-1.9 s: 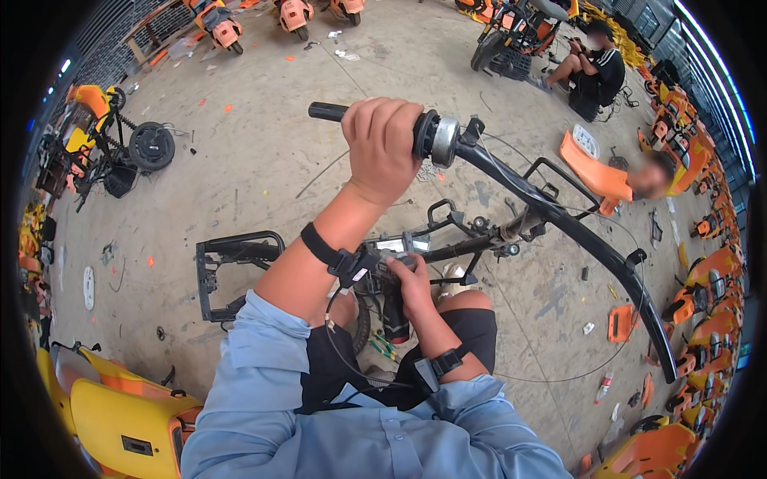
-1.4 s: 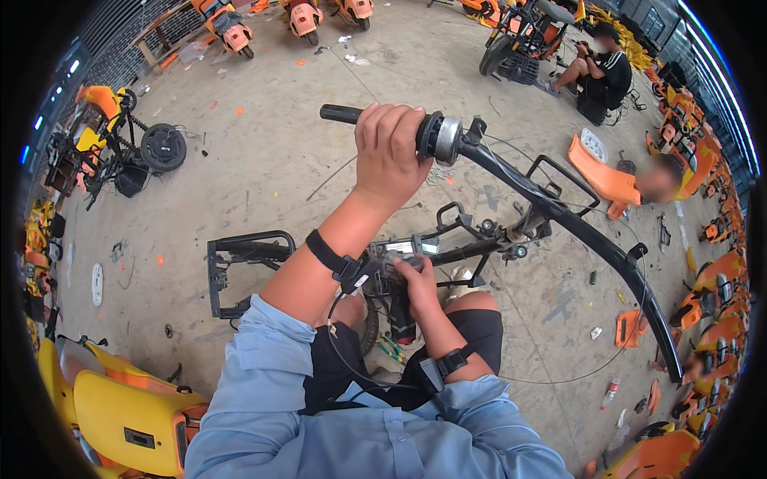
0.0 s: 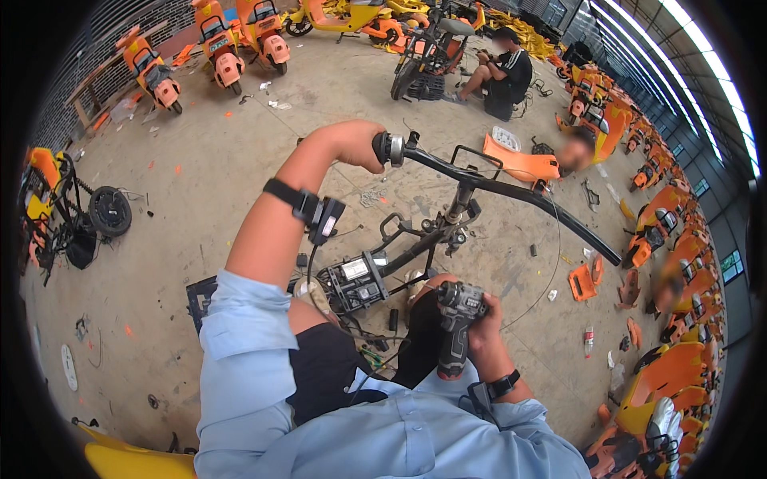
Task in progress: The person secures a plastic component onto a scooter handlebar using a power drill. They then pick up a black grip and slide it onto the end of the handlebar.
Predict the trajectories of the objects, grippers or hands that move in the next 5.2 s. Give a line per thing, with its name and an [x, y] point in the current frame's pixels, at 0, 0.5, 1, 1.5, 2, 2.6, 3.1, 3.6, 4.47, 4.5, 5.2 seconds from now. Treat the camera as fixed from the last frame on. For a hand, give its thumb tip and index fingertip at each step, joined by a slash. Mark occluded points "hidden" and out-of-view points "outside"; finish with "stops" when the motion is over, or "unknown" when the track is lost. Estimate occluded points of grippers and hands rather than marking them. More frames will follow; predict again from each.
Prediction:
grey and black power drill: [457, 321] [442, 324] [442, 322] [406, 209] [375, 199] [380, 201] [380, 201] [381, 204] [398, 308] [399, 307] [444, 297]
left hand: [375, 174]/[382, 152] [388, 159]/[390, 126] [383, 166]/[388, 130] [377, 168]/[388, 131] [368, 160]/[370, 136] [365, 171]/[369, 158] [366, 161]/[368, 149] [373, 159]/[373, 146] [394, 167]/[391, 127] [395, 167]/[391, 127] [379, 153]/[389, 120]
right hand: [488, 293]/[454, 287] [467, 295]/[439, 291] [466, 294]/[438, 292] [401, 220]/[422, 151] [370, 212]/[407, 140] [377, 214]/[408, 140] [377, 214]/[408, 140] [374, 216]/[412, 141] [406, 300]/[387, 268] [407, 301]/[385, 271] [458, 262]/[427, 266]

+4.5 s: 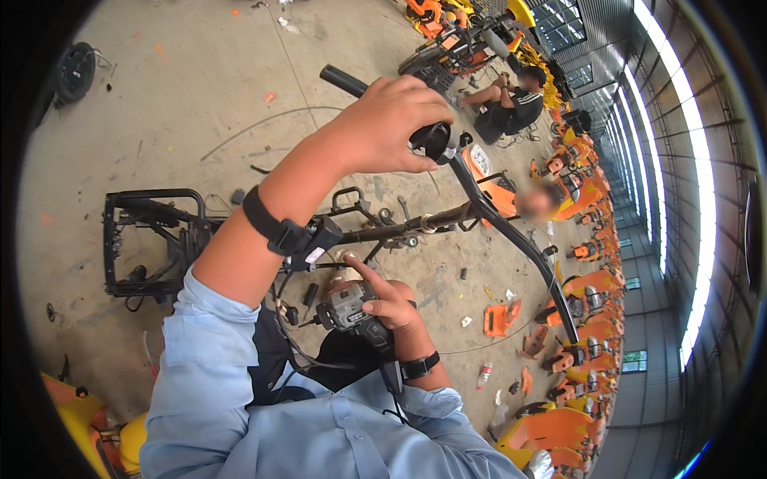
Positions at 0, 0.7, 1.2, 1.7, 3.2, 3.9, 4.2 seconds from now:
grey and black power drill: [354, 310] [393, 308] [395, 308] [392, 308] [382, 305] stops
black plastic twist grip sleeve: [428, 139] [441, 136] [429, 132] [432, 134] [433, 135] [424, 128] [419, 122]
left hand: [426, 163]/[448, 120] [418, 139]/[456, 112] [412, 137]/[433, 109] [428, 119]/[429, 109] [425, 119]/[416, 113] [412, 134]/[427, 104] [404, 138]/[426, 108]
right hand: [369, 309]/[347, 262] [422, 279]/[384, 267] [425, 281]/[388, 267] [421, 280]/[386, 267] [409, 278]/[379, 266] stops

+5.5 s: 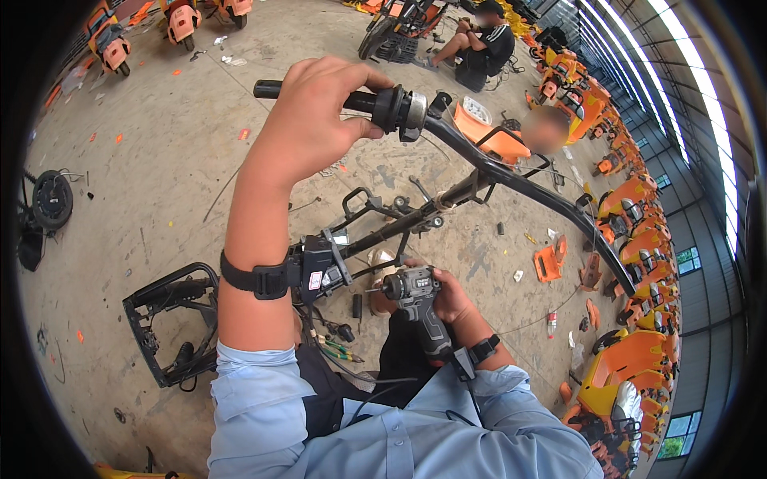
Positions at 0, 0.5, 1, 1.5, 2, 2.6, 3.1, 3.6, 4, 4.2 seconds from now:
grey and black power drill: [418, 302] [418, 302] [417, 302] [416, 302] [414, 302] [412, 301] [410, 303] [404, 303] stops
black plastic twist grip sleeve: [386, 108] [386, 108] [385, 107] [386, 110] [389, 114] [394, 117] [395, 115] [393, 117] [361, 111] [355, 110]
left hand: [367, 126]/[379, 84] [370, 130]/[379, 88] [369, 131]/[382, 86] [370, 129]/[377, 93] [377, 109]/[374, 97] [389, 83]/[359, 113] [388, 70]/[359, 109] [377, 62]/[354, 105] [359, 76]/[349, 83] [351, 81]/[341, 86]
right hand: [435, 268]/[405, 263] [434, 269]/[405, 263] [433, 269]/[404, 264] [431, 270]/[403, 263] [429, 271]/[403, 263] [428, 272]/[403, 265] [424, 275]/[401, 266] [420, 273]/[398, 264] [407, 275]/[387, 266] [410, 273]/[389, 265]

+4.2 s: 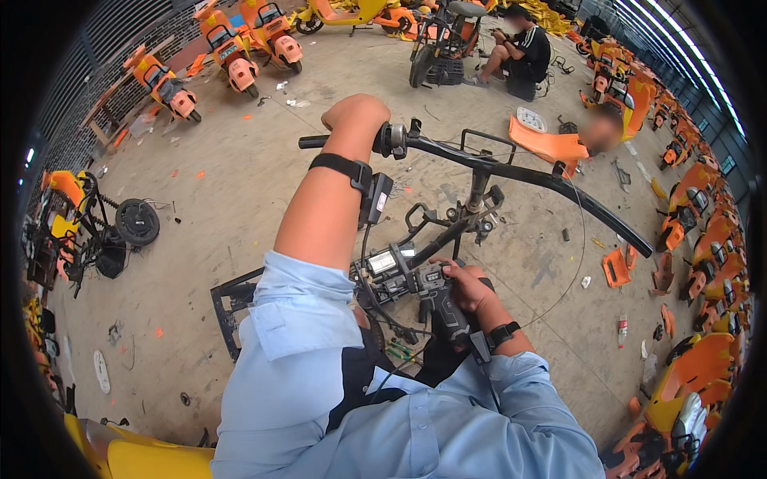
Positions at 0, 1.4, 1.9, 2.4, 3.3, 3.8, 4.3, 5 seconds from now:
grey and black power drill: [439, 297] [439, 296] [436, 295] [439, 295] [437, 296] [441, 299] [445, 298] [478, 214]
black plastic twist grip sleeve: [381, 140] [393, 130] [383, 138] [390, 137] [385, 138] [380, 141] [363, 143] [363, 143]
left hand: [372, 119]/[368, 123] [373, 144]/[378, 126] [359, 169]/[360, 158] [374, 151]/[374, 136] [363, 165]/[363, 154] [374, 169]/[374, 135] [428, 265]/[420, 242] [330, 190]/[326, 178]
right hand: [445, 269]/[431, 264] [446, 269]/[433, 259] [445, 269]/[430, 262] [447, 270]/[434, 262] [445, 268]/[431, 260] [446, 272]/[433, 263] [447, 268]/[443, 257] [440, 250]/[444, 230]

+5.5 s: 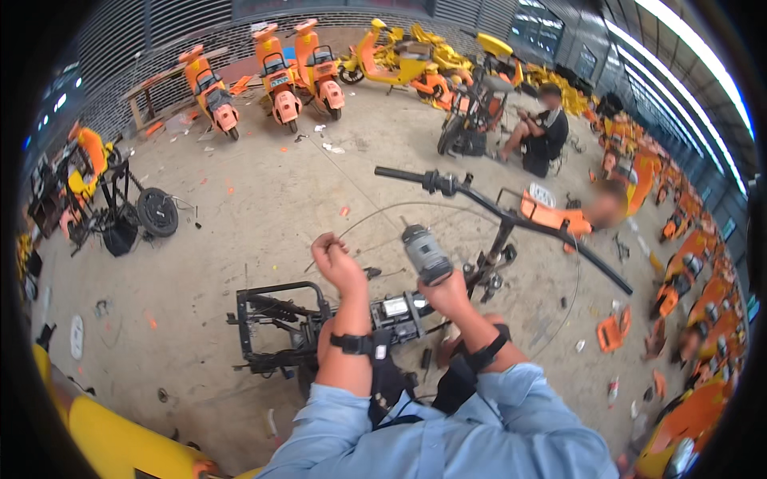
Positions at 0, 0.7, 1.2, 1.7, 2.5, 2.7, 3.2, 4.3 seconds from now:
grey and black power drill: [427, 256] [447, 304] [452, 298] [454, 293] [462, 297] [462, 293] [437, 296] [414, 274]
black plastic twist grip sleeve: [430, 181] [430, 181] [430, 181] [426, 171] [385, 172] [301, 171] [267, 242] [393, 225]
left hand: [333, 241]/[330, 233] [369, 233]/[372, 224] [402, 223]/[398, 200] [415, 185]/[418, 167] [379, 181]/[382, 165] [298, 181]/[295, 164] [254, 238]/[266, 231] [384, 241]/[369, 221]
right hand: [423, 270]/[428, 254] [435, 324]/[437, 323] [439, 321]/[442, 318] [438, 314]/[438, 313] [446, 316]/[446, 314] [445, 316]/[446, 312] [429, 306]/[429, 302] [399, 294]/[396, 289]

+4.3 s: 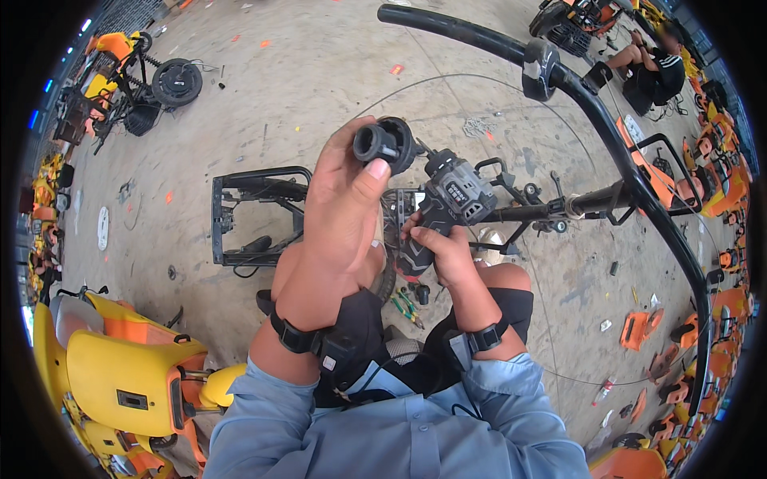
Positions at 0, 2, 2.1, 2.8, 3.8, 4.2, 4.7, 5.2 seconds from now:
grey and black power drill: [448, 204] [466, 201] [466, 199] [466, 199] [474, 199] [475, 192] [461, 192] [476, 195]
black plastic twist grip sleeve: [383, 145] [426, 193] [424, 193] [430, 187] [434, 194] [435, 193] [434, 202] [436, 189]
silver and black bell ring: [539, 69] [539, 69] [525, 77] [361, 115] [421, 181] [428, 187] [438, 199] [365, 130]
left hand: [381, 162]/[368, 115] [510, 108]/[534, 39] [502, 99]/[528, 39] [325, 96]/[387, 101] [430, 202]/[424, 161] [421, 209]/[428, 168] [430, 223]/[443, 178] [379, 143]/[347, 99]
right hand: [415, 231]/[415, 218] [450, 205]/[440, 180] [449, 204]/[440, 180] [445, 195]/[440, 179] [446, 206]/[446, 180] [441, 202]/[441, 179] [452, 190]/[438, 186] [458, 196]/[452, 177]

